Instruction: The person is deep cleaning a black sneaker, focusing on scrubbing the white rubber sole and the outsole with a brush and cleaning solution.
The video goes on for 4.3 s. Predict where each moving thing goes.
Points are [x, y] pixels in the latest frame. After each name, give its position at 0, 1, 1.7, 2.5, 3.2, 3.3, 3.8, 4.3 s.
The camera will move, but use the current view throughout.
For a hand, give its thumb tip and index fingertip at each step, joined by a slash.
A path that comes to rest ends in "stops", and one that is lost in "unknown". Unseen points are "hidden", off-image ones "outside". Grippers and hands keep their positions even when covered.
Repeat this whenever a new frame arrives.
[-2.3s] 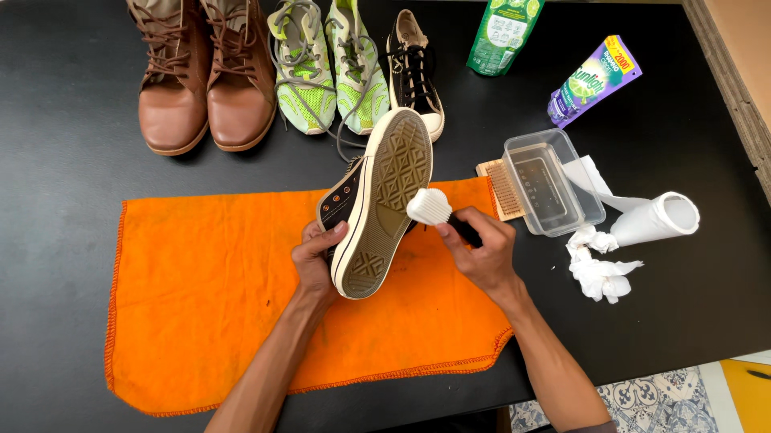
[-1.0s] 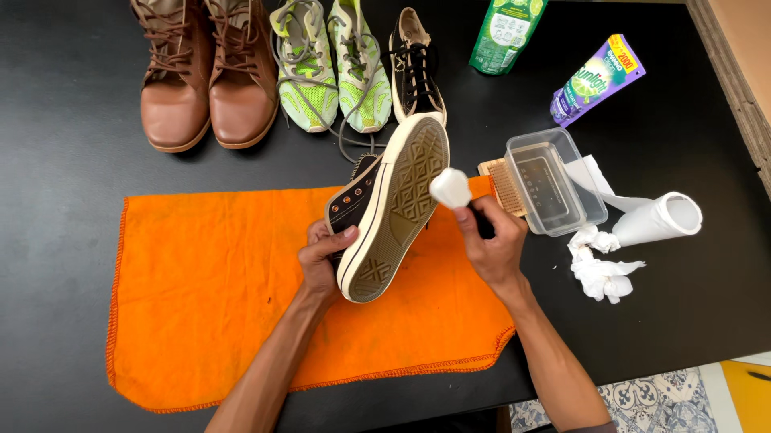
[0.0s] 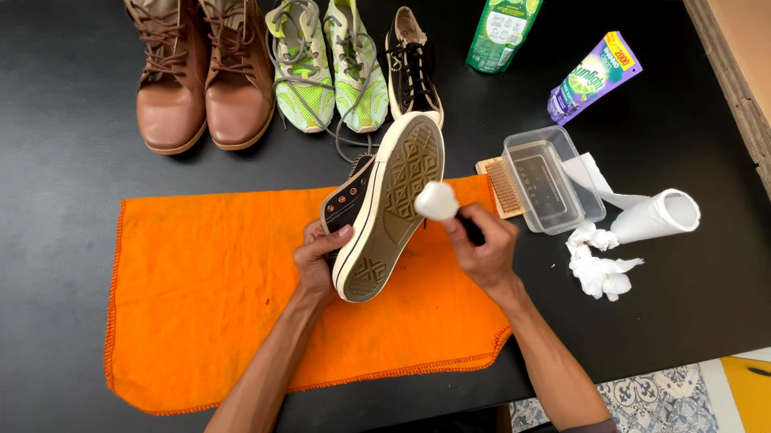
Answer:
white shoe brush with black handle: [447, 210] [420, 234] [420, 234] [410, 246] [409, 247] [406, 250] [389, 270] [423, 233]
left hand: [353, 230]/[360, 223] [347, 226]/[354, 220] [340, 222]/[348, 218] [344, 217]/[340, 220] [343, 222]/[347, 221] stops
right hand: [446, 218]/[457, 225] [417, 244]/[430, 242] [418, 245]/[429, 248] [408, 257]/[420, 255] [410, 256]/[419, 255] [404, 261]/[416, 259] [388, 278]/[403, 273] [417, 243]/[433, 240]

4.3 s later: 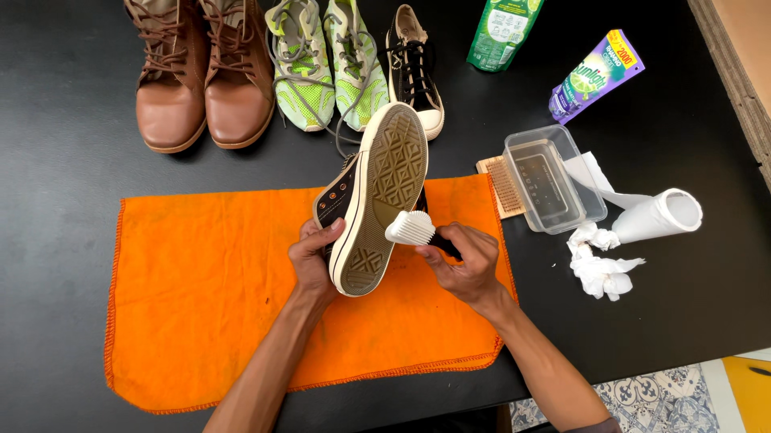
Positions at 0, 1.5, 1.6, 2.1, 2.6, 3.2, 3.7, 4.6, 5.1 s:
white shoe brush with black handle: [423, 233] [388, 274] [406, 247] [423, 240] [449, 203] [452, 196] [473, 186] [461, 192] [456, 194]
right hand: [417, 244]/[434, 240] [387, 287]/[402, 277] [404, 261]/[418, 256] [425, 249]/[429, 256] [465, 210]/[441, 231] [465, 201]/[448, 225] [483, 200]/[471, 207] [474, 202]/[472, 197] [469, 201]/[461, 206]

